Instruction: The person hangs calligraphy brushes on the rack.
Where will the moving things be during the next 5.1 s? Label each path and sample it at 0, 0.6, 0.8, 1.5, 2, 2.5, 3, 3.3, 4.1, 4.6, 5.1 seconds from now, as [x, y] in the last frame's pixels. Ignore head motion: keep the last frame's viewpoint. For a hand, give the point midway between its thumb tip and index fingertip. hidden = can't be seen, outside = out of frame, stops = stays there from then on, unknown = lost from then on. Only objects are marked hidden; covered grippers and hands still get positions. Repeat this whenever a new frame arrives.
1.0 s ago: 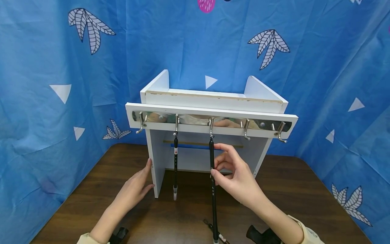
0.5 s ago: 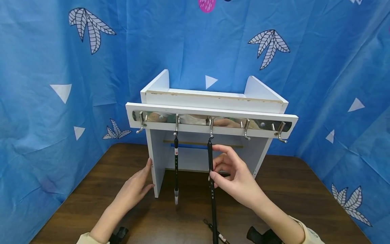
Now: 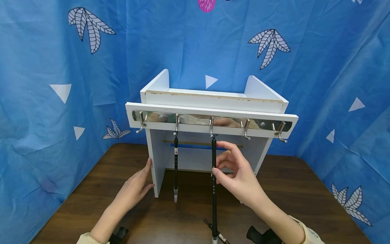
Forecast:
black calligraphy brush: [215, 195] [214, 195] [214, 196] [214, 197] [215, 197] [216, 197] [221, 187] [221, 184] [219, 191] [217, 194] [215, 197]

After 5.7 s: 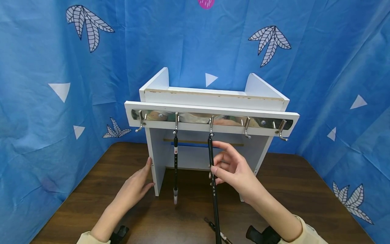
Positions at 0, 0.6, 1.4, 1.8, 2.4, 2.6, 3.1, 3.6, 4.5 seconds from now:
black calligraphy brush: [215, 197] [214, 195] [211, 190] [210, 186] [207, 183] [206, 181] [205, 176] [206, 174] [204, 173]

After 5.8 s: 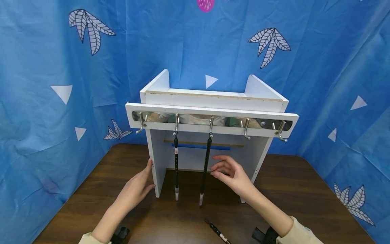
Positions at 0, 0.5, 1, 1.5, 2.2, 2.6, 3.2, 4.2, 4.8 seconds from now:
right hand: [214, 167] [220, 185] [218, 208] [215, 226] [214, 234] [215, 235] [214, 234] [214, 233] [213, 225]

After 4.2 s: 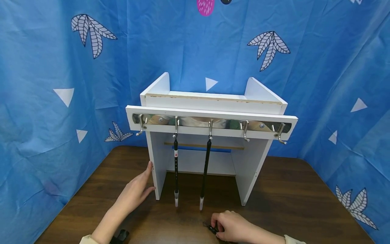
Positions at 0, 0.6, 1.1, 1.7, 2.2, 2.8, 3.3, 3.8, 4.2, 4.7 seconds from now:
brown calligraphy brush: [227, 241] [232, 238] [233, 237] [235, 233] [238, 231] [239, 227] [240, 222] [241, 219] [241, 216] [241, 213]
right hand: [214, 236] [212, 228] [213, 224] [212, 218] [212, 212] [213, 204] [216, 199] [218, 192] [220, 188] [224, 184]

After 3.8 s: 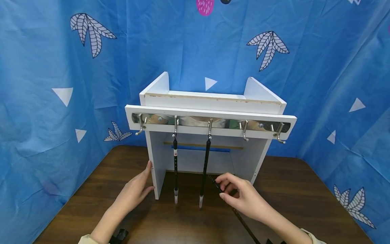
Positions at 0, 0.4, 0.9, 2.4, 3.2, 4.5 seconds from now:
brown calligraphy brush: [240, 218] [240, 215] [241, 212] [246, 203] [246, 197] [244, 196]
right hand: [218, 192] [220, 187] [223, 183] [238, 170] [245, 164] [247, 159]

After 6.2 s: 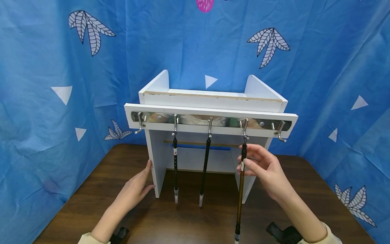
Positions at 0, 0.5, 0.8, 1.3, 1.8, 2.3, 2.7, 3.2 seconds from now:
brown calligraphy brush: [241, 194] [239, 194] [238, 193] [236, 193] [235, 191] [237, 188] [236, 182] [235, 178]

